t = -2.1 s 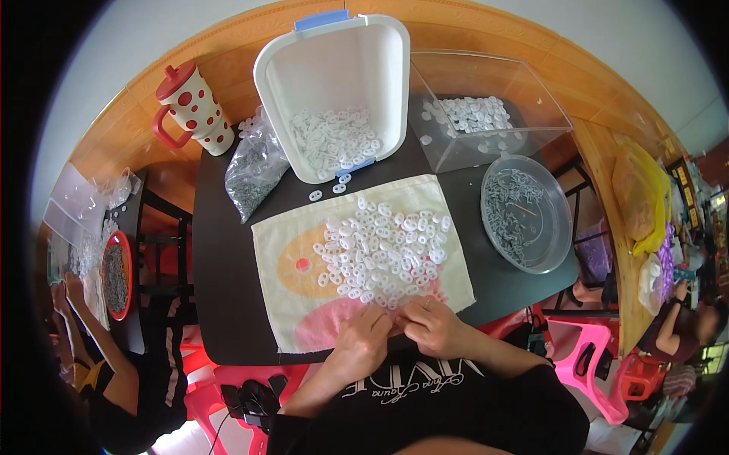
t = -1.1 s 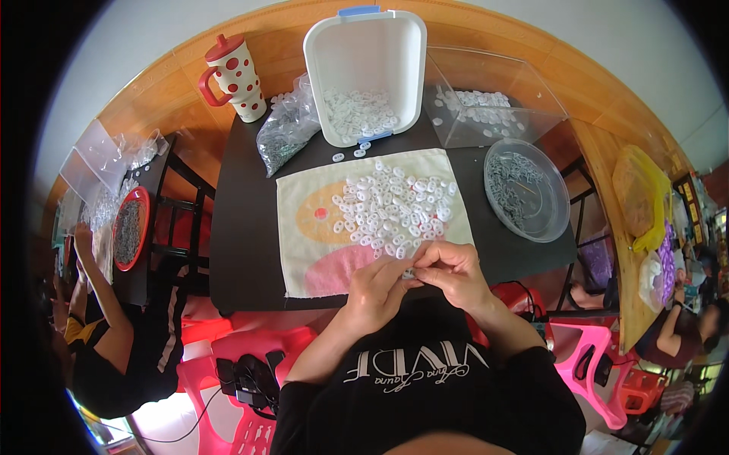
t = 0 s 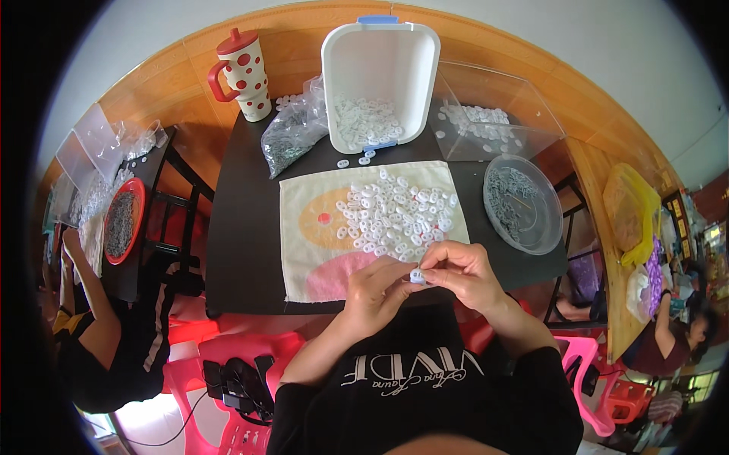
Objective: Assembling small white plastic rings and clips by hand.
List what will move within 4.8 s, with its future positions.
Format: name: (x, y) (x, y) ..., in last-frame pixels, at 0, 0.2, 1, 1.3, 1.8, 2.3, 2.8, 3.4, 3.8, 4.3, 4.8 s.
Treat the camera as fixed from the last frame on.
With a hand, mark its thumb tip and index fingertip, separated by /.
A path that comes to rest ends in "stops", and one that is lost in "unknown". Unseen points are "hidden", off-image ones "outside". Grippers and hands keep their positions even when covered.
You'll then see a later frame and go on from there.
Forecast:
white oval plastic piece: (417, 276) (430, 256) hidden hidden hidden hidden hidden hidden hidden hidden hidden
small white plastic insert: hidden hidden hidden hidden hidden (384, 270) (405, 267) (401, 274) (407, 267) (409, 270) hidden
left hand: (417, 286)/(417, 264) (413, 285)/(413, 265) (408, 285)/(411, 275) (407, 287)/(410, 278) (404, 283)/(405, 275) (385, 265)/(388, 256) (399, 268)/(399, 265) (393, 272)/(394, 266) (398, 271)/(400, 263) (403, 272)/(404, 258) (408, 271)/(411, 257)
right hand: (426, 275)/(425, 272) (445, 251)/(444, 244) (363, 231)/(350, 223) (383, 219)/(370, 212) (365, 201)/(361, 196) (395, 259)/(395, 255) (528, 216)/(528, 213) (526, 229)/(522, 225) (499, 232)/(502, 230) (417, 261)/(415, 260) (419, 259)/(420, 259)

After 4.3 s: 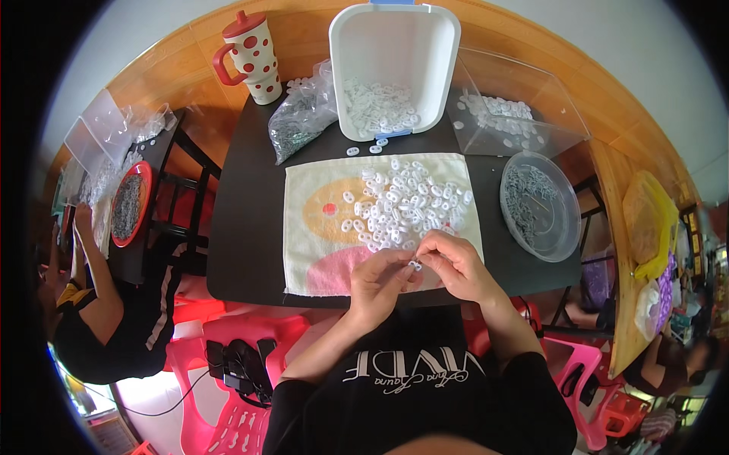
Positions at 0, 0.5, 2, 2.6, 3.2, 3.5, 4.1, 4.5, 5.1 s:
small white plastic insert: (415, 266) hidden (413, 256) (413, 262) (404, 259) (399, 258) (390, 255) (412, 260) (420, 261)
white oval plastic ring: hidden hidden hidden hidden hidden hidden (431, 248) (446, 243) (454, 249)
left hand: (409, 268)/(411, 253) (414, 267)/(418, 252) (411, 267)/(413, 253) (408, 268)/(409, 255) (377, 263)/(379, 242) (376, 264)/(380, 245) (386, 264)/(388, 246) (410, 269)/(414, 248) (416, 268)/(422, 250)
right hand: (424, 257)/(422, 256) (427, 255)/(428, 255) (424, 255)/(417, 246) (422, 257)/(414, 245) (422, 247)/(409, 235) (435, 261)/(426, 251) (435, 256)/(431, 247) (451, 251)/(450, 245) (456, 253)/(456, 248)

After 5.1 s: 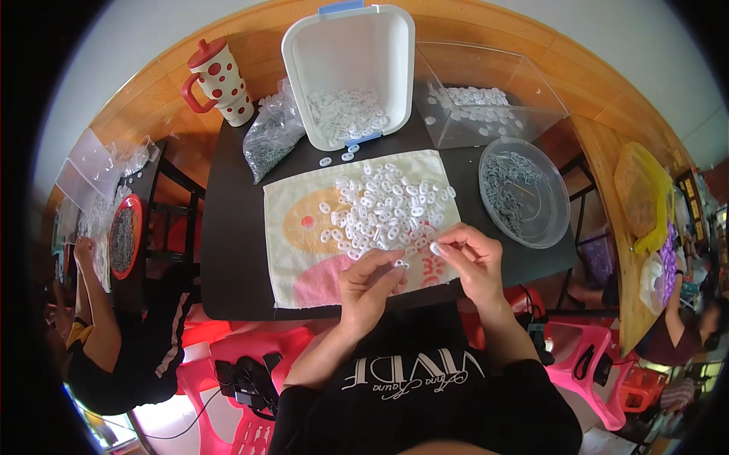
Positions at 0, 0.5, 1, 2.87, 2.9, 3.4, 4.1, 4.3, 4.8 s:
white oval plastic ring: (435, 248) (412, 254) (404, 258) hidden hidden hidden hidden hidden hidden
left hand: (399, 272)/(402, 253) (397, 274)/(402, 256) (398, 276)/(400, 256) (386, 290)/(392, 281) (386, 290)/(392, 281) (384, 283)/(393, 268) (391, 282)/(396, 271) (390, 281)/(395, 269) (387, 277)/(392, 265)
right hand: (437, 252)/(436, 247) (417, 256)/(415, 250) (412, 260)/(409, 256) (409, 299)/(409, 292) (410, 299)/(409, 292) (421, 276)/(417, 275) (449, 221)/(442, 217) (440, 231)/(432, 224) (425, 240)/(413, 231)

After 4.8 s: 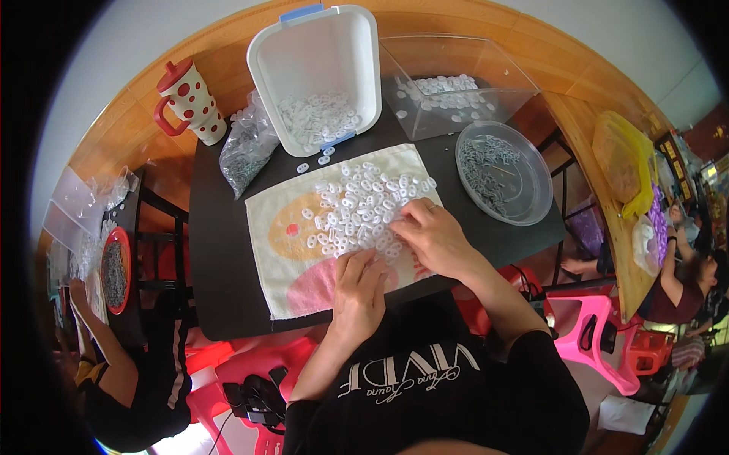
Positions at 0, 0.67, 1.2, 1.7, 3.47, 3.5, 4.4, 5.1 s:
left hand: (379, 275)/(382, 262) (381, 259)/(381, 242) (376, 258)/(376, 244) (366, 262)/(370, 263) (360, 258)/(364, 246) (363, 260)/(366, 247) (371, 269)/(373, 261) (359, 271)/(362, 265)
right hand: (411, 233)/(398, 226) (419, 233)/(409, 223) (392, 256)/(388, 249) (506, 183)/(503, 179) (387, 251)/(386, 249) (385, 251)/(384, 249) (384, 261)/(383, 256) (422, 247)/(410, 238)

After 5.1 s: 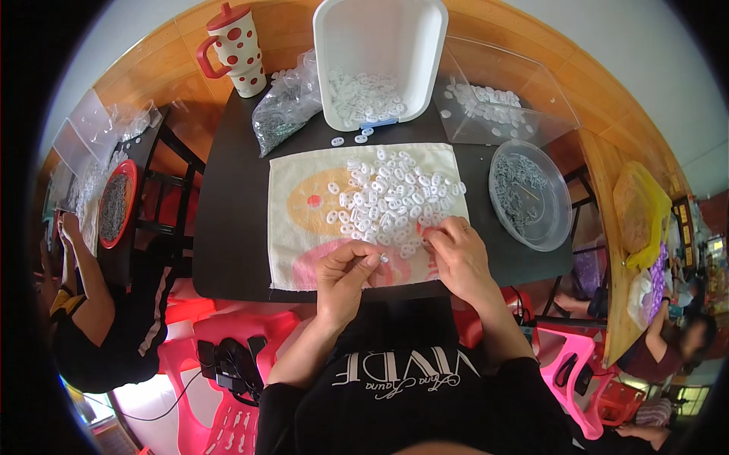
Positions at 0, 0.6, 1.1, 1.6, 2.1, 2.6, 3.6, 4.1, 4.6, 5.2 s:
small white plastic insert: (383, 258) (391, 261) (400, 263) (403, 264) (404, 265) (404, 268) hidden hidden hidden hidden
white oval plastic ring: hidden hidden (429, 249) (411, 251) (407, 252) (404, 260) hidden hidden hidden hidden
left hand: (373, 257)/(378, 252) (382, 258)/(387, 257) (391, 261)/(398, 252) (394, 268)/(402, 256) (395, 269)/(403, 259) (395, 270)/(397, 247) (376, 273)/(386, 264) (378, 275)/(383, 271) (379, 275)/(382, 263) (378, 274)/(383, 263)
right hand: (438, 247)/(429, 235) (442, 249)/(433, 242) (432, 253)/(420, 238) (416, 251)/(412, 245) (414, 253)/(412, 248) (412, 269)/(408, 255) (406, 280)/(406, 279) (403, 289)/(397, 281) (457, 215)/(458, 213) (543, 213)/(540, 207)

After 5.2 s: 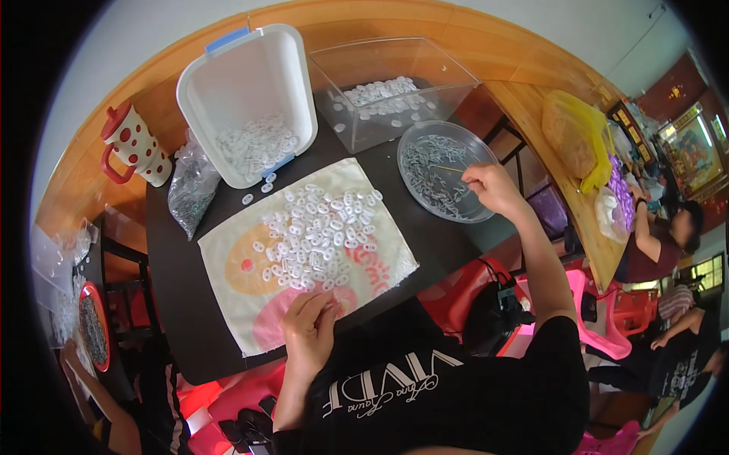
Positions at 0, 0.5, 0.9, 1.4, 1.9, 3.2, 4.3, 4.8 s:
left hand: (330, 307)/(330, 296) (326, 302)/(323, 293) (328, 292)/(327, 281) (319, 295)/(318, 287) (314, 284)/(311, 270) (303, 293)/(306, 285) (322, 281)/(323, 274) (325, 286)/(326, 282)
right hand: (472, 183)/(467, 178) (469, 189)/(461, 185) (449, 193)/(446, 191) (450, 171)/(455, 179) (385, 253)/(385, 252) (455, 172)/(451, 168) (336, 273)/(335, 271) (335, 278)/(333, 279)

